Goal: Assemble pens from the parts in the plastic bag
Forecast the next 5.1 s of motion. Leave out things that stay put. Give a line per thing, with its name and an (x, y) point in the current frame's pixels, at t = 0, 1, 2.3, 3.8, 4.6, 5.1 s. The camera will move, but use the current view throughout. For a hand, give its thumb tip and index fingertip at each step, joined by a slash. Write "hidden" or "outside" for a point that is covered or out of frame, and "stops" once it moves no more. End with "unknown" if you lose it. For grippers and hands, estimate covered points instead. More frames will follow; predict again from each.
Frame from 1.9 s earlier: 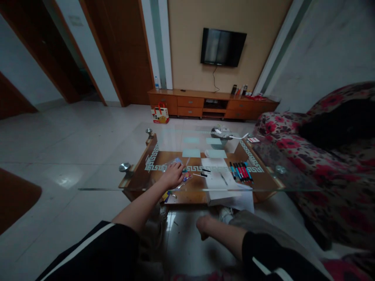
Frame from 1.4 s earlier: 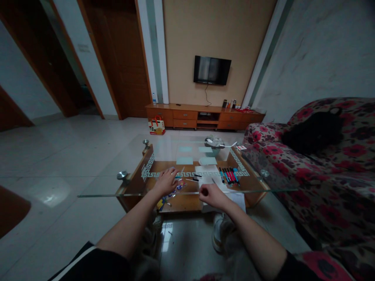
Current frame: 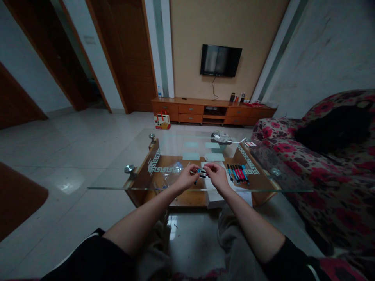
thin white ink refill: (203, 168) hidden hidden (206, 166) (213, 164) (210, 164)
left hand: (201, 173)/(200, 171) (202, 174)/(202, 172) (198, 170)/(194, 166) (198, 168)/(193, 166) (202, 179)/(202, 175) (202, 180)/(203, 178)
right hand: (205, 167)/(205, 167) (205, 170)/(200, 170) (211, 181)/(210, 182) (212, 166)/(210, 165) (218, 160)/(217, 160) (215, 161)/(213, 161)

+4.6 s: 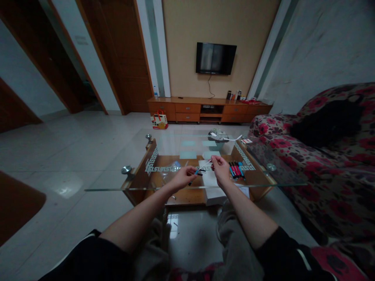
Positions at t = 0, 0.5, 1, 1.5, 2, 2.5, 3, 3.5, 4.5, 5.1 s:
blue and black pen barrel: (194, 176) (194, 178) (194, 177) (200, 181) (201, 183) (199, 182) (198, 182) (197, 183) (195, 185) (190, 186)
thin white ink refill: (209, 162) (206, 162) (204, 164) (201, 167) (202, 170) (201, 170) (201, 166) (200, 169) (198, 172) (198, 174)
left hand: (198, 177)/(198, 173) (198, 177)/(198, 176) (198, 177)/(198, 177) (203, 177)/(204, 178) (204, 178)/(204, 177) (204, 178)/(203, 177) (204, 178)/(203, 177) (203, 178)/(202, 178) (201, 180)/(200, 172) (200, 179)/(202, 173)
right hand: (213, 157)/(212, 158) (210, 158)/(208, 159) (209, 159)/(207, 161) (202, 163)/(201, 165) (202, 163)/(201, 165) (202, 164)/(200, 166) (203, 163)/(201, 163) (201, 166)/(200, 166) (200, 170)/(200, 173) (197, 173)/(199, 176)

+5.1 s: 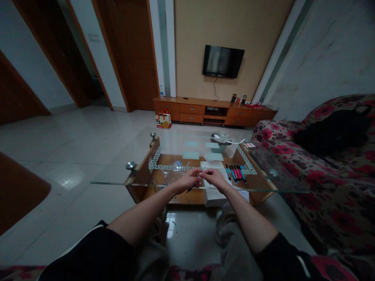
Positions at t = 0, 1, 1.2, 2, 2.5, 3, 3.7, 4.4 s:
blue and black pen barrel: (193, 186) (192, 176) stops
thin white ink refill: (202, 174) (191, 162) stops
left hand: (203, 180)/(205, 174) (195, 163)/(192, 165) (196, 163)/(193, 165) (194, 161)/(193, 163) (194, 161)/(192, 165) (196, 163)/(194, 167) stops
right hand: (201, 174)/(202, 177) (190, 190)/(197, 190) (191, 189)/(198, 190) (192, 187)/(198, 188) (204, 179)/(202, 177) (208, 180)/(207, 172) (207, 180)/(207, 173) (209, 180)/(209, 179)

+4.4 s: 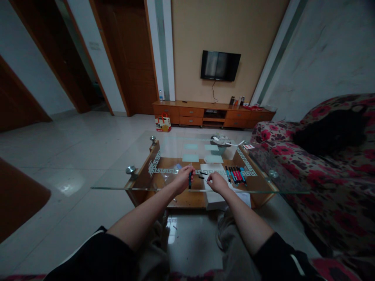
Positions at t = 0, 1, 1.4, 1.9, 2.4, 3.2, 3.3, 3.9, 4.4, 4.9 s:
blue and black pen barrel: (190, 180) (190, 182) (191, 186) (192, 188) (192, 187) (191, 187) (191, 188) (191, 186) (189, 187) (187, 189)
thin white ink refill: (191, 165) (194, 167) (198, 175) (200, 177) (200, 177) (200, 176) (200, 176) hidden hidden hidden
left hand: (195, 167)/(193, 171) (196, 170)/(196, 174) (200, 175)/(200, 179) (202, 177)/(201, 182) (201, 177)/(201, 181) (201, 177)/(201, 180) (201, 177)/(201, 180) (200, 173)/(200, 174) (200, 174)/(202, 174) (201, 175)/(200, 177)
right hand: (208, 182)/(209, 181) (205, 174)/(205, 171) (204, 169)/(205, 167) (204, 169)/(205, 168) (204, 169)/(204, 168) (202, 171)/(204, 168) (202, 171)/(204, 168) (200, 174)/(202, 170) (199, 175)/(202, 171) (200, 177)/(202, 170)

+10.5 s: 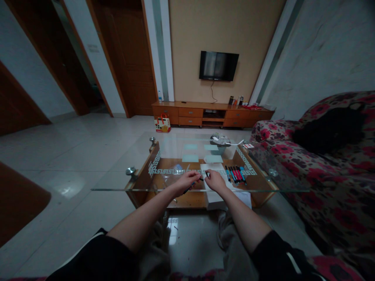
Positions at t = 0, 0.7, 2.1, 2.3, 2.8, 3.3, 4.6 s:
right hand: (207, 177)/(206, 172) (207, 178)/(206, 173) (206, 178)/(204, 173) (206, 178)/(204, 173) (206, 178)/(204, 173) (208, 172)/(206, 168) (208, 165)/(207, 164)

